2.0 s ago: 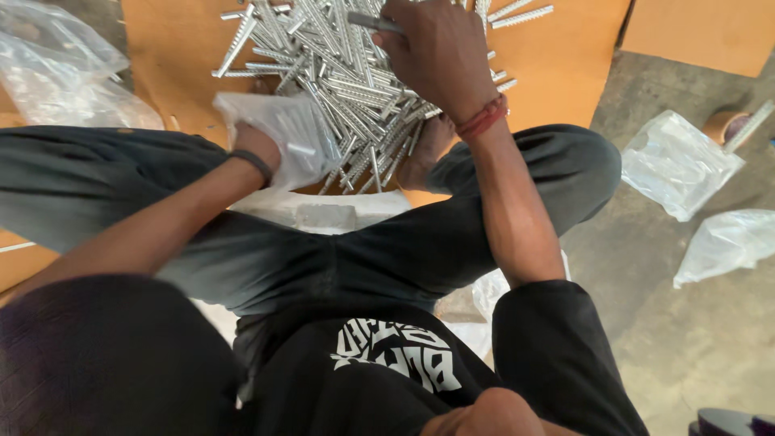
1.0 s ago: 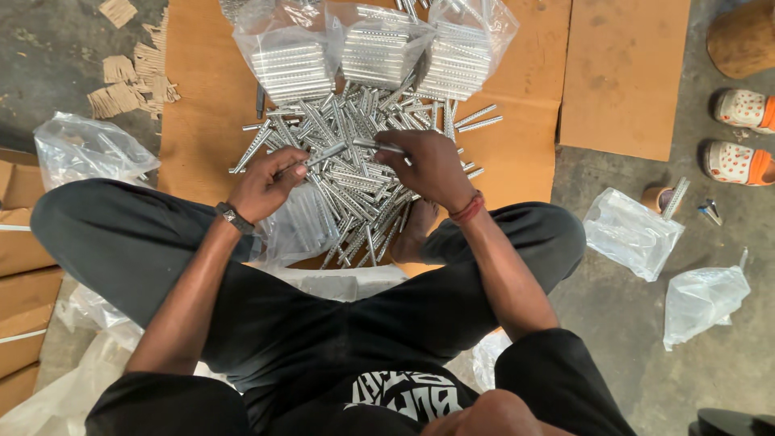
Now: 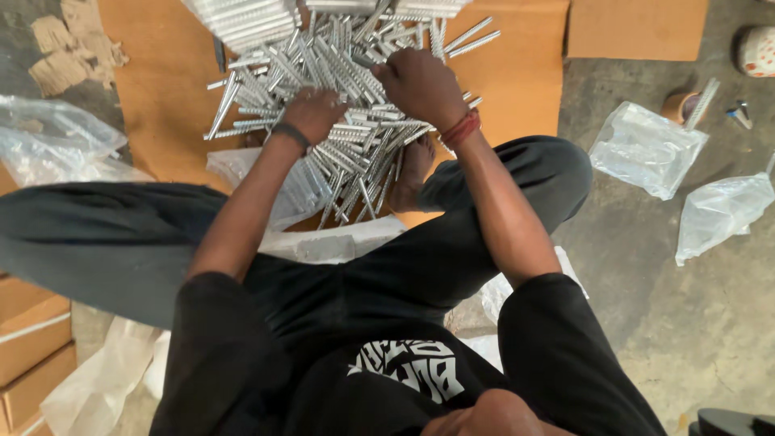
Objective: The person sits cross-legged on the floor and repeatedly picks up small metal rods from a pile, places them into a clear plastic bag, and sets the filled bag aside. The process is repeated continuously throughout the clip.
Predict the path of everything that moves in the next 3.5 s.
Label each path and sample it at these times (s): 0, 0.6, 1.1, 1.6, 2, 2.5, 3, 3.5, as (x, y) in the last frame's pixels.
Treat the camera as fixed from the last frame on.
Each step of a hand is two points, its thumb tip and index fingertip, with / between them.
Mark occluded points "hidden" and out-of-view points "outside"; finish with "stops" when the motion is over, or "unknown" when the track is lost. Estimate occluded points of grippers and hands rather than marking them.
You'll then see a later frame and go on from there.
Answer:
dark metal rod tool: (367, 62) (354, 78) (350, 75) (345, 79) (321, 92) (300, 96) (327, 90) (346, 82)
clear plastic bag of rods: (281, 185) (282, 182) (277, 185) (269, 180) (257, 185) stops
ribbed silver rod: hidden hidden hidden hidden (188, 105) (261, 95) (272, 86) (218, 43)
left hand: (334, 114)/(344, 109) (287, 184)/(292, 180) (286, 171)/(287, 162) (246, 185)/(243, 173) (209, 113)/(188, 107) (257, 104)/(251, 101) (264, 93)/(247, 86) (243, 46)/(231, 69)
right hand: (374, 64)/(396, 79) (358, 85)/(380, 94) (357, 86)/(377, 89) (351, 83)/(378, 88) (324, 103)/(333, 95) (308, 106)/(310, 92) (323, 104)/(321, 87) (344, 95)/(351, 97)

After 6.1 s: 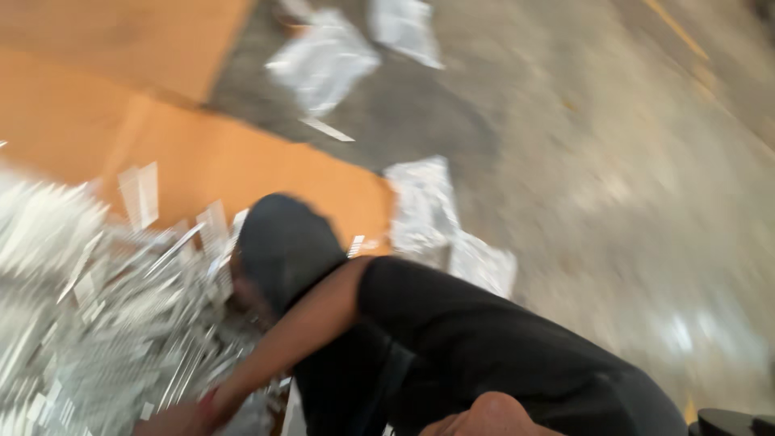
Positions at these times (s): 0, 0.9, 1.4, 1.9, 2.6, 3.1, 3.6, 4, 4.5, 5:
dark metal rod tool: hidden hidden outside hidden hidden (37, 424) outside outside outside outside
clear plastic bag of rods: hidden outside outside outside outside outside outside (205, 435) outside outside
left hand: (194, 379)/(187, 381) outside outside outside outside outside outside (216, 429)/(211, 432) (207, 415)/(202, 430) outside
right hand: outside outside outside outside (77, 426)/(124, 396) (47, 421)/(97, 396) outside/(90, 416) outside/(95, 407) outside/(90, 422) outside/(100, 418)

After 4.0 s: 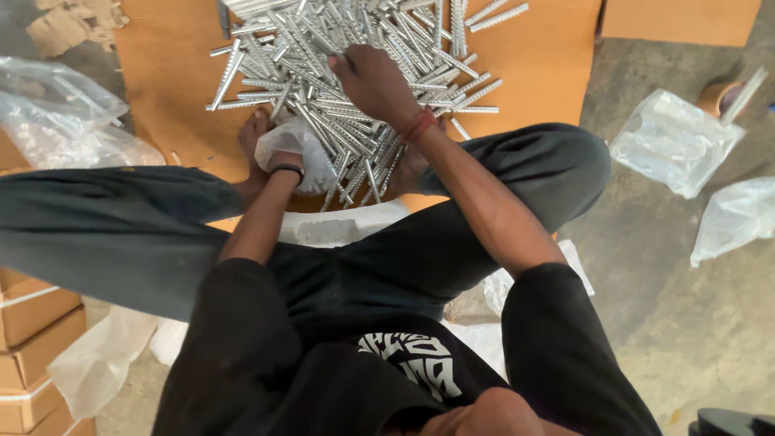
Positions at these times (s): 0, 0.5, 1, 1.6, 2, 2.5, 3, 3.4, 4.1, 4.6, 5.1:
dark metal rod tool: (329, 50) (327, 55) (327, 63) (330, 58) (301, 90) (330, 113) (318, 164) (308, 176) (293, 160) (311, 108) (294, 99)
clear plastic bag of rods: (299, 154) (298, 156) (311, 155) (272, 169) (272, 169) (272, 169) (272, 169) (284, 155) (284, 147) (279, 162) (276, 162)
ribbed silver rod: hidden hidden (305, 164) (271, 88) (218, 38) (258, 34) hidden hidden hidden hidden hidden
ribbed silver rod: hidden hidden hidden hidden hidden hidden hidden hidden hidden (250, 187) (215, 48)
left hand: (304, 160)/(298, 155) (314, 149)/(298, 147) (298, 178)/(313, 138) (269, 89)/(279, 83) (255, 62)/(263, 58) (286, 61)/(299, 66) (311, 83)/(296, 70) (275, 185)/(275, 174) (309, 162)/(307, 154) (246, 192)/(241, 191) (241, 75)/(244, 57)
right hand: (331, 57)/(351, 73) (329, 63)/(346, 78) (330, 72)/(347, 83) (332, 72)/(357, 89) (305, 100)/(331, 108) (324, 98)/(329, 122) (320, 167)/(336, 181) (306, 179)/(324, 189) (292, 168)/(305, 170) (308, 115)/(322, 136) (302, 112)/(323, 122)

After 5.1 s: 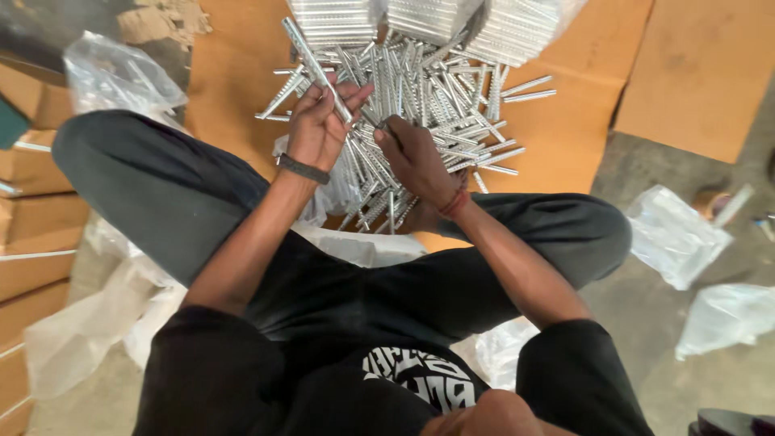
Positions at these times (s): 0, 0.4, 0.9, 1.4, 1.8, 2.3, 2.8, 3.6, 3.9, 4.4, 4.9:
dark metal rod tool: (374, 124) (377, 128) (392, 149) (386, 146) (377, 182) (365, 204) hidden hidden hidden (390, 146) (372, 142)
clear plastic bag of rods: (325, 188) (325, 188) (325, 188) (325, 188) (325, 188) (325, 188) (324, 179) (316, 172) (319, 180) (322, 188) (322, 188)
ribbed silver rod: (316, 69) (317, 74) (359, 80) (368, 84) (280, 52) hidden hidden hidden hidden hidden hidden
ribbed silver rod: hidden hidden hidden hidden hidden hidden hidden hidden hidden (328, 122) (308, 137)
left hand: (330, 95)/(336, 81) (338, 90)/(341, 83) (377, 101)/(375, 106) (379, 92)/(383, 109) (324, 70)/(328, 77) (337, 126)/(332, 121) (329, 182)/(324, 178) (357, 175)/(354, 168) (336, 187)/(334, 181) (334, 141)/(346, 131) (352, 148)/(349, 143)
right hand: (379, 135)/(392, 147) (376, 141)/(390, 144) (396, 142)/(390, 161) (393, 146)/(390, 162) (384, 190)/(396, 190) (375, 217)/(382, 220) (366, 231)/(369, 230) (368, 230)/(370, 221) (381, 219)/(379, 215) (392, 161)/(406, 164) (377, 152)/(387, 147)

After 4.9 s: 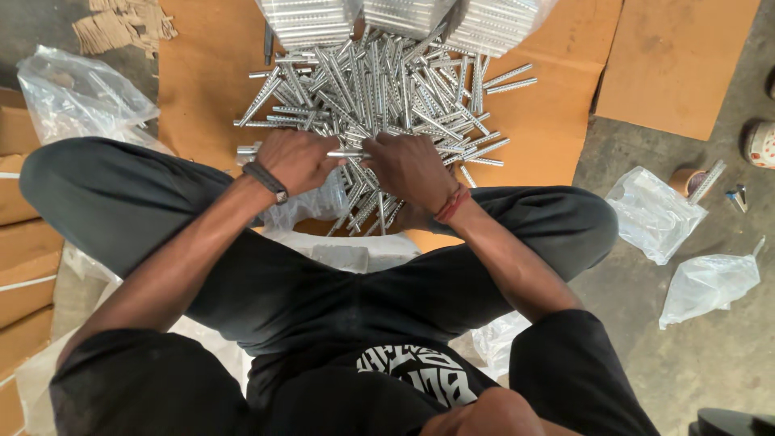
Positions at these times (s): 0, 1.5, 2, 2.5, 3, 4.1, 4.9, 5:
dark metal rod tool: (357, 154) (339, 215) (343, 201) (349, 183) (355, 172) (337, 214) (328, 210) (329, 208)
clear plastic bag of rods: (305, 202) (303, 179) (309, 183) (309, 190) (309, 190) (318, 185) (298, 183) (298, 184)
ribbed silver rod: hidden hidden hidden (268, 117) (298, 125) hidden hidden hidden
left hand: (337, 159)/(333, 154) (310, 185)/(310, 179) (304, 190)/(294, 169) (251, 76)/(268, 76) (250, 84)/(273, 88) (275, 166)/(269, 168) (327, 192)/(325, 183) (323, 192)/(322, 184)
right hand: (363, 164)/(373, 157) (344, 234)/(356, 232) (358, 228)/(363, 228) (352, 195)/(369, 199) (348, 177)/(363, 184) (340, 218)/(349, 240) (329, 213)/(340, 234) (331, 211)/(340, 233)

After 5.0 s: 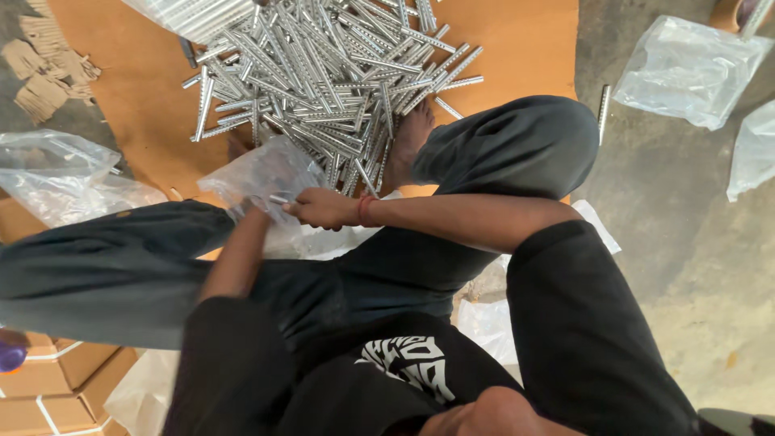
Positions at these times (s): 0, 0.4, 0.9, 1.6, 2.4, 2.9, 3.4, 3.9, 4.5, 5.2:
dark metal rod tool: (282, 201) (273, 177) (260, 173) (275, 134) (290, 177) (310, 196) (299, 205) (290, 195) (284, 146) (258, 61)
clear plastic bag of rods: (264, 179) (248, 190) (256, 194) (256, 194) (256, 194) (256, 194) (265, 180) (261, 183) (251, 193) (251, 193)
ribbed silver rod: hidden (204, 200) (197, 139) (153, 113) (218, 145) hidden hidden hidden hidden hidden
ribbed silver rod: hidden hidden hidden hidden hidden hidden hidden hidden (202, 163) (245, 95)
left hand: (297, 177)/(293, 169) (211, 207)/(214, 197) (124, 123)/(141, 104) (141, 109)/(138, 70) (277, 158)/(264, 156) (286, 107)/(308, 86) (263, 208)/(264, 204) (296, 171)/(299, 165) (183, 173)/(165, 152) (255, 115)/(255, 122)
right hand: (284, 205)/(306, 221) (273, 183)/(294, 200) (262, 183)/(288, 185) (272, 145)/(303, 157) (287, 166)/(303, 189) (308, 198)/(323, 218) (299, 209)/(318, 224) (292, 200)/(313, 217) (280, 154)/(297, 175) (262, 76)/(277, 101)

